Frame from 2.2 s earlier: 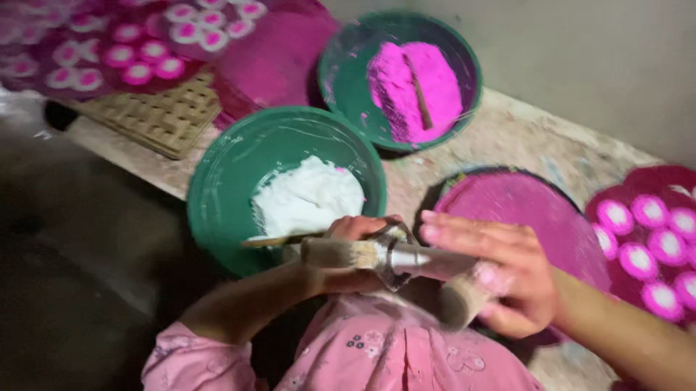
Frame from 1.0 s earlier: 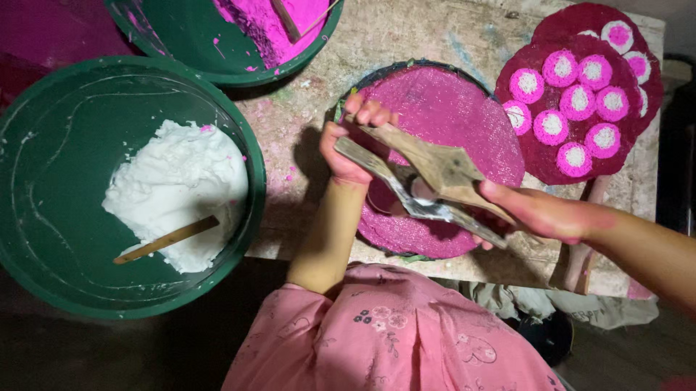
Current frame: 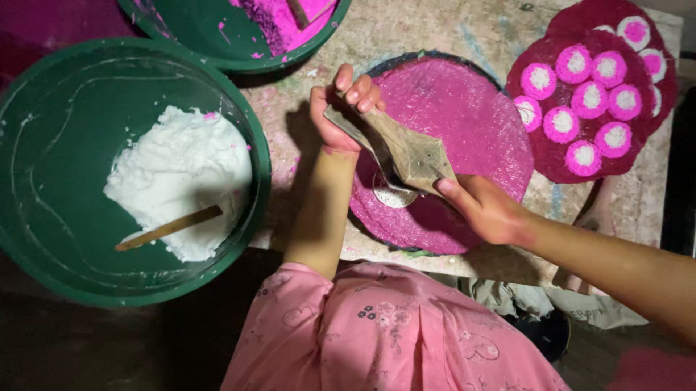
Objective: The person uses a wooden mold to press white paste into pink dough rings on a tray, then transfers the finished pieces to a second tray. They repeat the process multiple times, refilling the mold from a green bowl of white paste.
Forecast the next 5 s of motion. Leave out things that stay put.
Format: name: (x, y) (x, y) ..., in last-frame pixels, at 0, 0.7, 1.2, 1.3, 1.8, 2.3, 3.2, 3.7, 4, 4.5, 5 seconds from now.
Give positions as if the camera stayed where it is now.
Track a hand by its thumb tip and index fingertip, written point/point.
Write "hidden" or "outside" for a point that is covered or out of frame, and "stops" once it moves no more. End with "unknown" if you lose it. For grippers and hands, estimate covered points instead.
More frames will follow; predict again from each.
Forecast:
wooden dough press with brass nozzle: (408, 161) (568, 201) (584, 224) (581, 224) (551, 216) (432, 184) (409, 132) (433, 158) (539, 158) (567, 178) (355, 312)
thin white guide ring: (395, 187) (399, 184) (395, 126) (395, 126) (389, 165) (387, 167) (387, 167) (387, 167) (391, 163) (406, 112) (396, 105)
left hand: (327, 84)/(339, 89) (392, 212)/(402, 147) (365, 114)/(344, 69) (354, 136)/(336, 92) (382, 191)/(385, 185) (334, 78)/(381, 81) (319, 56)/(338, 72) (354, 95)/(384, 96) (384, 190)/(393, 122) (421, 148)/(436, 58) (350, 304)/(369, 260)
right hand: (441, 183)/(453, 209) (625, 258)/(523, 249) (629, 294)/(550, 233) (624, 292)/(530, 238) (592, 278)/(510, 237) (481, 188)/(455, 218) (443, 149)/(458, 167) (479, 166)/(490, 201) (590, 205)/(525, 210) (569, 208)/(534, 220) (428, 328)/(411, 247)

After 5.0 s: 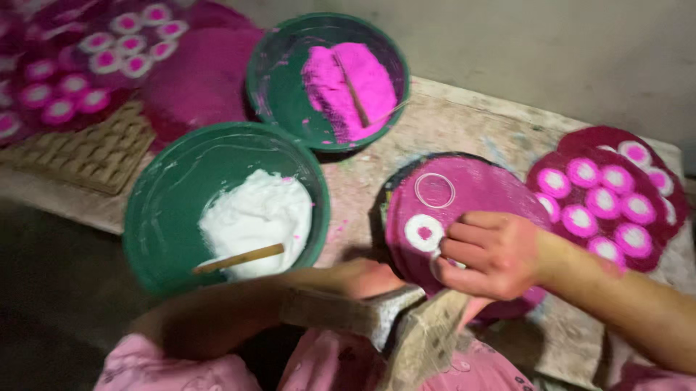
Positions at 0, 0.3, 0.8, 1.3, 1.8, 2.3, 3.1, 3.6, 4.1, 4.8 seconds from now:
wooden dough press with brass nozzle: (397, 324) (312, 336) (221, 242) (133, 228) (157, 224) (196, 221) (221, 214) (205, 201) (162, 185) (258, 208)
flat wooden spatula: (239, 258) (239, 258) (228, 256) (218, 253) (264, 247) (246, 213) (223, 221) (214, 211) (190, 181) hidden
left hand: (390, 326)/(409, 289) (302, 330)/(316, 310) (204, 276)/(234, 261) (167, 232)/(120, 218) (181, 227)/(142, 213) (214, 235)/(181, 202) (239, 231)/(214, 188) (221, 220)/(198, 172) (190, 196)/(132, 162) (256, 264)/(288, 239)
right hand: (458, 331)/(446, 266) (350, 345)/(358, 329) (289, 189)/(262, 176) (258, 247)/(246, 236) (285, 248)/(284, 248) (275, 211)/(260, 205) (269, 228)/(278, 229) (259, 216)/(260, 208) (219, 198)/(202, 173) (280, 173)/(248, 141)

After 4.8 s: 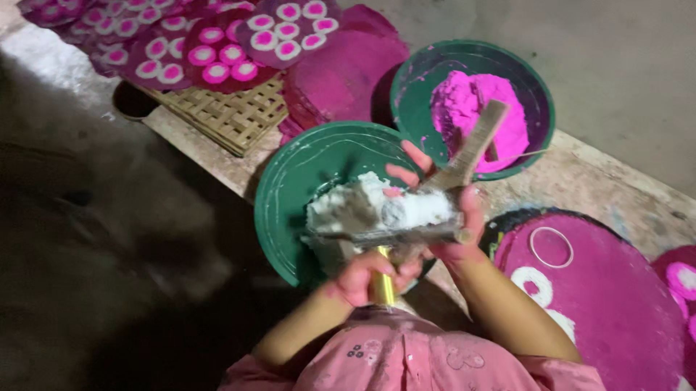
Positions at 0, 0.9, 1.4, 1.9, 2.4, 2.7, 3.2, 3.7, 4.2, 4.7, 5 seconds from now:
wooden dough press with brass nozzle: (408, 217) (511, 327) outside outside outside (571, 356) (631, 307) (590, 282) (608, 280) (593, 306) outside
thin white guide ring: (551, 247) (551, 247) (551, 247) (537, 283) (536, 302) (536, 303) (536, 303) (536, 303) (536, 303) (536, 303) (546, 299)
round pink mesh tray: (587, 299) (587, 299) (573, 316) (592, 312) (607, 307) stops
left hand: (383, 268)/(416, 254) (494, 327)/(490, 298) (534, 237)/(521, 211) (527, 312)/(537, 290) (542, 329)/(552, 311) (578, 237)/(638, 244) (572, 224)/(586, 210) (520, 199)/(528, 202) (550, 197)/(562, 203) (536, 216)/(562, 222) (547, 315)/(569, 261)
right hand: (464, 194)/(420, 153) outside/(624, 304) outside outside outside outside outside/(654, 382) (635, 313)/(595, 347) (648, 317)/(633, 343) (638, 343)/(623, 388) outside

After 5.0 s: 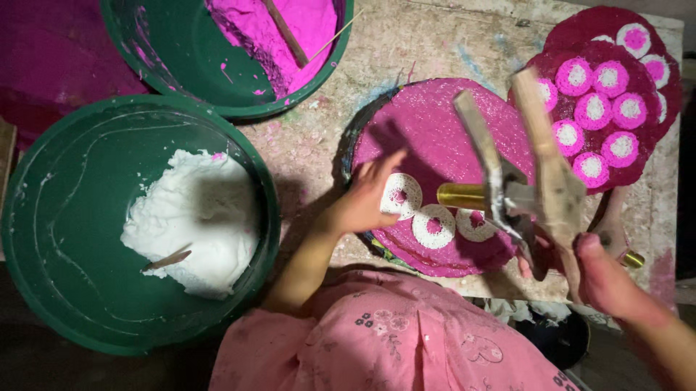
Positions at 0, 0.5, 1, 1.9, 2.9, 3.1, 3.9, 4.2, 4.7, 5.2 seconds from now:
wooden dough press with brass nozzle: (527, 195) (559, 195) (443, 162) (406, 115) (508, 123) (581, 156) (402, 384) outside (120, 263) (38, 271)
thin white guide ring: (399, 195) (399, 148) (397, 152) (397, 152) (401, 150) (403, 136) (418, 115) stops
left hand: (401, 214)/(401, 152) (402, 178)/(395, 109) (345, 73)/(398, 66) (325, 50)/(338, 59) (414, 169)/(391, 113) (414, 156)/(387, 99) outside/(400, 382) (260, 361)/(278, 346) (144, 301)/(167, 284) (89, 273)/(66, 263)
right hand: (587, 238)/(521, 234) (625, 250)/(515, 229) (489, 170)/(467, 193) (435, 130)/(443, 143) (544, 171)/(499, 184) (604, 214)/(543, 201) outside/(446, 325) outside (116, 221)/(39, 216) (139, 256)/(145, 248)

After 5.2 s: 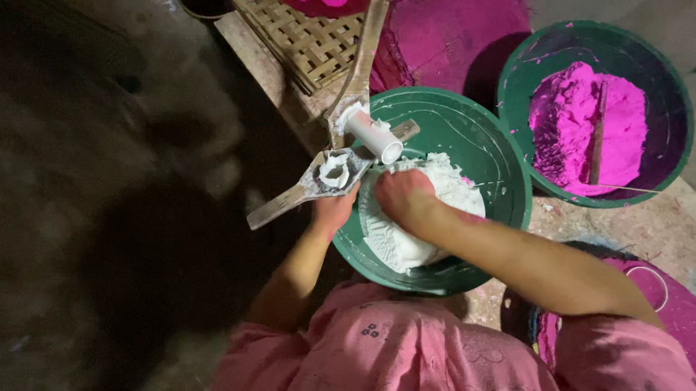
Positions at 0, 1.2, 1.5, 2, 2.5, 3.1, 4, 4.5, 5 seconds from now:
wooden dough press with brass nozzle: (343, 152) (424, 203) (423, 214) (423, 197) (402, 184) (398, 155) (415, 150) (507, 319) (508, 295)
flat wooden spatula: hidden (474, 207) (454, 237) (439, 212) (450, 193) (416, 161) hidden hidden hidden
left hand: (361, 178)/(356, 162) (424, 222)/(429, 183) (416, 235)/(421, 204) (430, 221)/(434, 184) (415, 206)/(417, 150) (404, 173)/(391, 145) (400, 189)/(412, 182) (480, 307)/(482, 280) (491, 300)/(503, 266)
right hand: (388, 196)/(390, 194) (518, 227)/(504, 213) (484, 267)/(467, 238) (466, 246)/(470, 250) (501, 231)/(492, 224) (441, 213)/(442, 184) (444, 222)/(439, 197) outside/(606, 387) (602, 388)/(653, 303)

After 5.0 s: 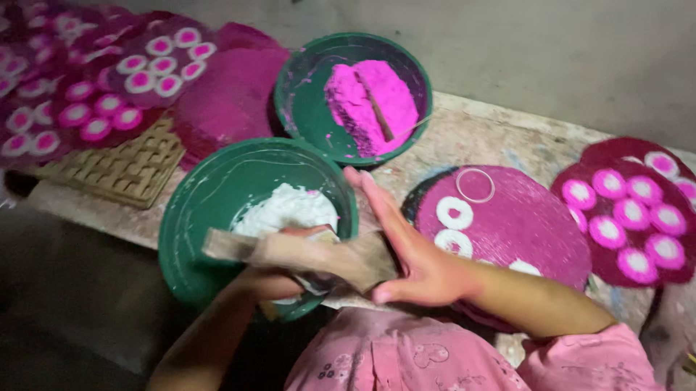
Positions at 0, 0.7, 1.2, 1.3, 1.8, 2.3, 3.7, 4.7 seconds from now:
wooden dough press with brass nozzle: (315, 264) (634, 321) (589, 283) (586, 282) (597, 298) (498, 290) (479, 235) (612, 276)
thin white guide ring: (475, 185) (475, 185) (475, 185) (430, 255) (447, 267) stops
round pink mesh tray: (500, 241) (498, 248) (489, 241) (485, 240) (484, 232) stops
left hand: (326, 273)/(330, 241) (448, 175)/(460, 170) (430, 275)/(407, 225) (431, 280)/(421, 227) (447, 293)/(444, 242) (435, 221)/(479, 193) (412, 181)/(428, 182) (452, 289)/(454, 230)
right hand: (386, 285)/(366, 207) outside/(610, 316) (575, 372)/(565, 307) (576, 369)/(557, 300) (581, 375)/(555, 311) (566, 332)/(513, 337) (514, 260)/(515, 277) (685, 332)/(592, 321)

